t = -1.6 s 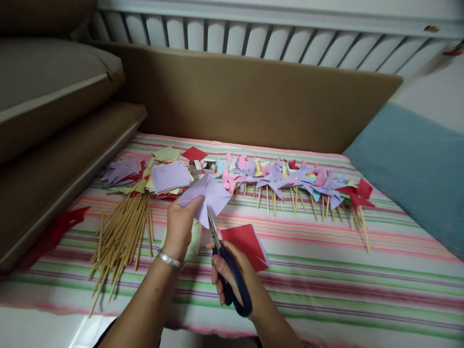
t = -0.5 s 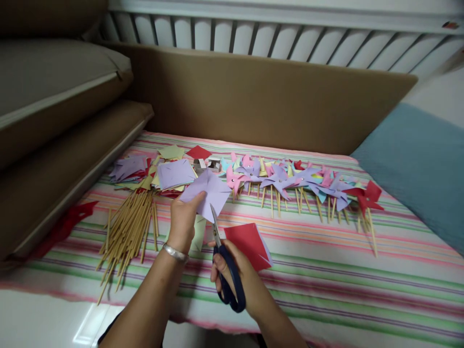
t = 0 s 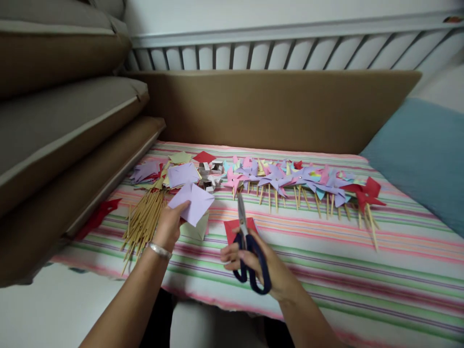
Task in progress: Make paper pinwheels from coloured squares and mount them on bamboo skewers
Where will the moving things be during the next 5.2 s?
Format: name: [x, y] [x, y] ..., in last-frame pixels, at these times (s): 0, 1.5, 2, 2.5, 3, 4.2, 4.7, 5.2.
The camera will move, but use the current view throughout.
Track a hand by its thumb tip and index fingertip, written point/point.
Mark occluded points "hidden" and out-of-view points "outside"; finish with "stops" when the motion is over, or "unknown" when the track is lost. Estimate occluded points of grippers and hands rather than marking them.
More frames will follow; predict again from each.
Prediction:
navy-handled scissors: [246, 246] [294, 239] [275, 240] [272, 229] [266, 227] [276, 224] [276, 224] [265, 222]
purple paper square: [192, 202] [190, 220] stops
red paper square: [238, 231] [254, 245] [234, 225] [231, 222] [232, 222] [235, 211] [253, 216] [242, 211]
left hand: [192, 202]/[188, 198] [236, 232]/[230, 236] [226, 216]/[222, 212] [228, 223]/[226, 207] [228, 238]/[235, 218] [223, 213]/[233, 213] [237, 218]/[235, 202] [239, 214]/[237, 211]
right hand: [239, 251]/[234, 233] [301, 228]/[279, 227] [277, 228]/[261, 228] [271, 218]/[262, 218] [261, 218]/[257, 219] [267, 217]/[269, 214] [263, 221]/[272, 211] [252, 221]/[262, 209]

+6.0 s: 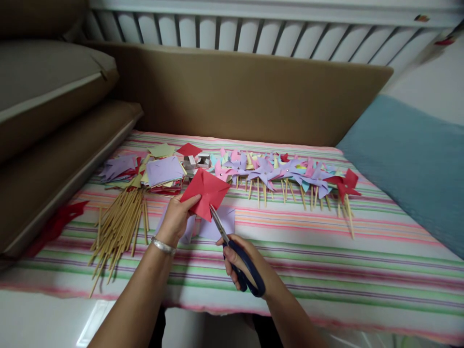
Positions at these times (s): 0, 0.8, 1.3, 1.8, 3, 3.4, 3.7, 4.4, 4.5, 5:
navy-handled scissors: [233, 251] [231, 249] [231, 249] [229, 248] [257, 222] [235, 248] [234, 250] [231, 249] stops
red paper square: [205, 194] [208, 195] [207, 194] [205, 193] [231, 209] [206, 196] stops
left hand: [202, 196]/[201, 193] [205, 195]/[203, 194] [206, 194]/[202, 193] [202, 193]/[199, 190] [231, 210]/[229, 208] [205, 198]/[203, 199] stops
right hand: [222, 245]/[220, 246] [218, 243]/[217, 236] [216, 244]/[217, 234] [217, 250]/[218, 241] [242, 220]/[251, 208] [224, 244]/[221, 236] [222, 244]/[219, 243] [218, 243]/[215, 239] [217, 243]/[215, 238] [215, 247]/[213, 240]

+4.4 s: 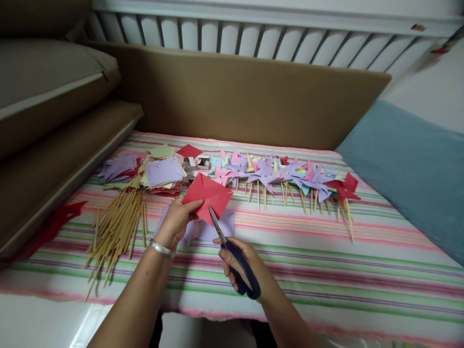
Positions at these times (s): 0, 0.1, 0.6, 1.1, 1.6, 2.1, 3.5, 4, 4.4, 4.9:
navy-handled scissors: [231, 252] [230, 252] [229, 252] [270, 235] [266, 227] [241, 248] [233, 256] [238, 255] [265, 238] [270, 227]
red paper square: [207, 199] [208, 199] [206, 198] [221, 220] [236, 220] [204, 203] [202, 205] [199, 203] [224, 235] [238, 229]
left hand: [206, 201]/[204, 201] [206, 200]/[203, 200] [205, 200]/[203, 200] [218, 219]/[216, 218] [234, 218]/[236, 217] [207, 204]/[205, 202] [205, 207]/[204, 206] [202, 205]/[201, 204] [223, 235]/[225, 233] [224, 218]/[230, 221]
right hand: [217, 247]/[214, 242] [217, 247]/[214, 241] [214, 251]/[213, 243] [252, 235]/[256, 215] [251, 224]/[258, 211] [230, 245]/[225, 235] [218, 255]/[216, 247] [229, 259]/[225, 244] [250, 238]/[251, 218] [257, 226]/[260, 212]

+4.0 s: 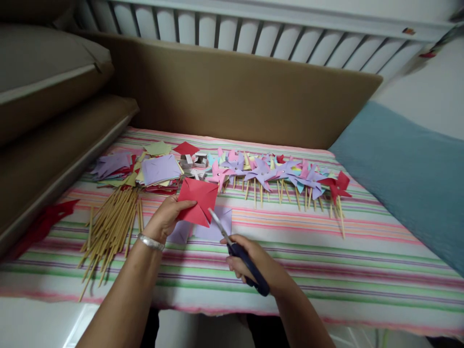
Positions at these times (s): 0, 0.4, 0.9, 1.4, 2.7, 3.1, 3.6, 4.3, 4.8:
navy-handled scissors: [236, 251] [262, 235] [267, 224] [258, 220] [232, 250] [231, 250] [229, 248] [229, 248] [234, 255]
red paper square: [196, 201] [223, 232] [237, 226] [230, 210] [205, 198] [204, 198] [204, 198] [204, 198] [190, 199]
left hand: [200, 203]/[198, 201] [221, 233]/[223, 230] [222, 216]/[227, 218] [231, 213]/[228, 211] [206, 204]/[202, 205] [205, 203]/[202, 205] [205, 203]/[203, 203] [204, 203]/[202, 203] [190, 204]/[187, 201]
right hand: [226, 256]/[223, 241] [247, 235]/[249, 215] [254, 223]/[257, 209] [246, 216]/[253, 206] [220, 247]/[216, 241] [218, 246]/[214, 240] [218, 244]/[215, 240] [216, 244]/[215, 239] [226, 253]/[223, 249]

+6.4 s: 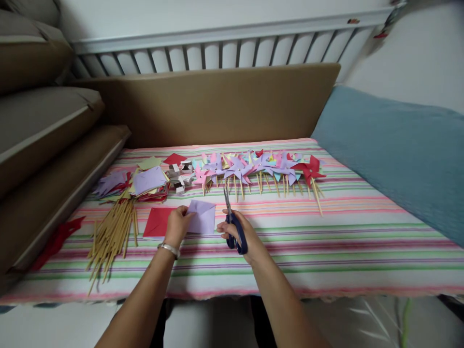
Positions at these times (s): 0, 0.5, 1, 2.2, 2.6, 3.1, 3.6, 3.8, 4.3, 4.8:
navy-handled scissors: [233, 222] [228, 213] [223, 209] [201, 234] [200, 234] [197, 232] [197, 232] [199, 234] [229, 219] [225, 215]
purple paper square: [201, 217] [201, 213] [199, 207] [176, 198] [177, 198] [175, 198] [175, 198] [175, 200] [183, 207] [205, 226]
left hand: [195, 213]/[192, 214] [197, 206]/[194, 209] [198, 208]/[199, 208] [176, 201]/[178, 198] [176, 202]/[178, 199] [175, 202]/[176, 199] [175, 202]/[176, 199] [176, 202]/[177, 200] [182, 209]/[183, 206] [201, 222]/[205, 219]
right hand: [222, 222]/[224, 212] [216, 213]/[223, 205] [212, 210]/[218, 202] [189, 231]/[192, 230] [187, 233]/[191, 231] [184, 232]/[190, 230] [183, 232]/[189, 228] [187, 236]/[191, 231] [217, 228]/[217, 213] [214, 221]/[217, 206]

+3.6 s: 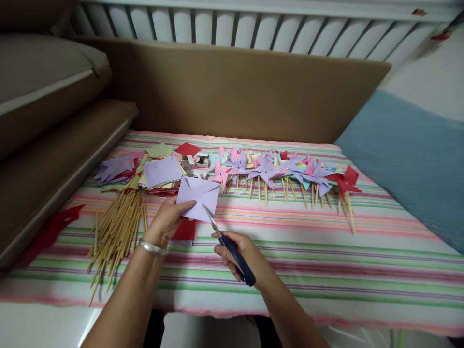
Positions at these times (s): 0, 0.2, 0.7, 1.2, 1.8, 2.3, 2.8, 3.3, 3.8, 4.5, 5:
navy-handled scissors: [225, 245] [227, 246] [267, 234] [259, 226] [264, 219] [252, 223] [250, 233] [235, 249] [233, 249] stops
purple paper square: [198, 199] [198, 201] [208, 210] [234, 237] [236, 214] [224, 209] [210, 201] [204, 199] stops
left hand: [197, 203]/[197, 198] [199, 204]/[197, 200] [206, 213]/[205, 208] [230, 232]/[232, 228] [237, 220]/[234, 217] [223, 213]/[221, 210] [209, 206]/[207, 204] [204, 204]/[202, 201] stops
right hand: [212, 245]/[212, 236] [215, 248]/[214, 239] [253, 244]/[250, 224] [246, 233]/[246, 214] [249, 218]/[258, 205] [238, 223]/[244, 207] [237, 230]/[236, 220] [223, 246]/[221, 243] [220, 249]/[218, 242] stops

